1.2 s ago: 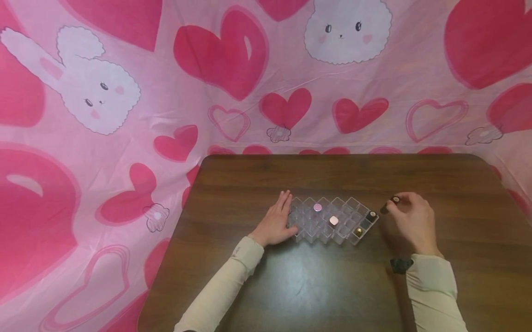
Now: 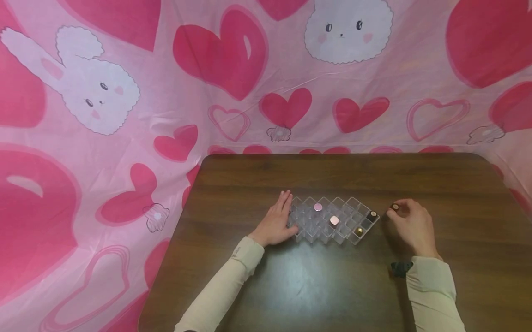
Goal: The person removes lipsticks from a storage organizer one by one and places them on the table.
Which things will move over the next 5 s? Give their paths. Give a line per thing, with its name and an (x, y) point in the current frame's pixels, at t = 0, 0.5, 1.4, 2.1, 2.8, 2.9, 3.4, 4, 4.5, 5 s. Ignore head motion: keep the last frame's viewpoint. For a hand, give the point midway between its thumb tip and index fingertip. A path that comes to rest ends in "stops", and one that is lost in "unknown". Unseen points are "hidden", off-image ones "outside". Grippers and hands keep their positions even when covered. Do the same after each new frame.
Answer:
right hand: (396, 208) (396, 209) (396, 210) (397, 209) (394, 203) (391, 202) (368, 201) (339, 205) (322, 209) (319, 210)

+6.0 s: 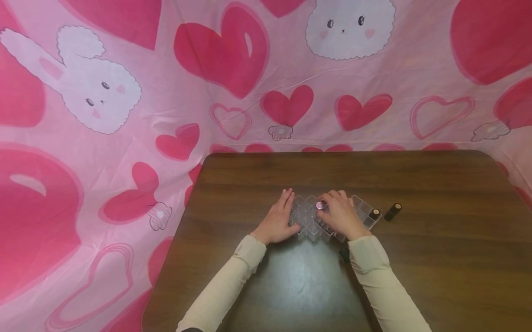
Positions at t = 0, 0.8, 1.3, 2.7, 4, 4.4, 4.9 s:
right hand: (319, 208) (319, 209) (319, 210) (319, 207) (320, 203) (321, 200) (323, 198)

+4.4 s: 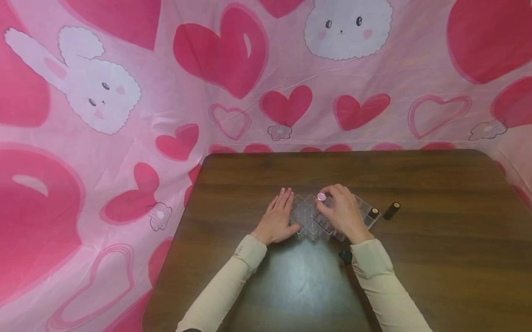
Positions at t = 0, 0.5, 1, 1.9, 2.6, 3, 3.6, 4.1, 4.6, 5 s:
lip gloss with round pink cap: (319, 203) (321, 201) (324, 199) (332, 196) (340, 194) (343, 193) (352, 192) (359, 190) (370, 190) (381, 189)
right hand: (320, 199) (322, 197) (326, 195) (335, 193) (343, 191) (347, 191) (356, 190) (364, 188) (375, 188) (389, 187)

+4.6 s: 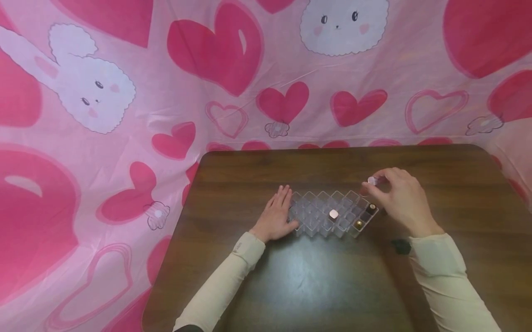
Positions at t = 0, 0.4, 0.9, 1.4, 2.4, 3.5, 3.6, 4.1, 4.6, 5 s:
lip gloss with round pink cap: (367, 186) (378, 185) (394, 184) (408, 183) (420, 188) (414, 202) (414, 203) stops
right hand: (372, 185) (386, 183) (403, 181) (420, 180) (433, 186) (424, 199) (424, 199) (419, 203) stops

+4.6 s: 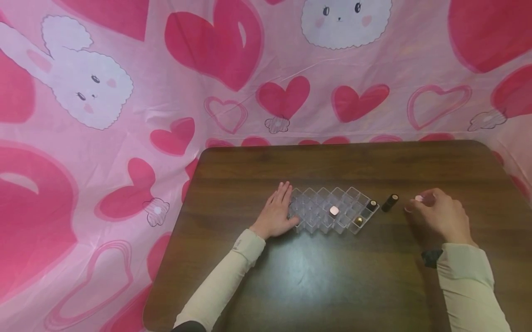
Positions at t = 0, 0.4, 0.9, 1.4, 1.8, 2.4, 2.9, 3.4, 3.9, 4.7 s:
right hand: (420, 200) (420, 201) (421, 201) (423, 199) (427, 194) (419, 187) (382, 194) (354, 206) (335, 214) (334, 213)

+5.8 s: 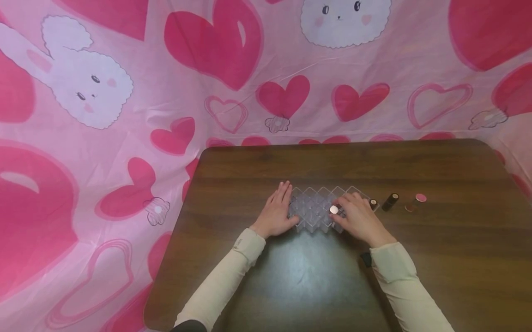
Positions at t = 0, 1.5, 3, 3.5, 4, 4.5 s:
square lipstick with rose-gold top: (332, 213) (333, 211) (338, 206) (345, 204) (362, 199) (386, 192)
right hand: (333, 213) (334, 211) (343, 206) (352, 202) (371, 196) (396, 186)

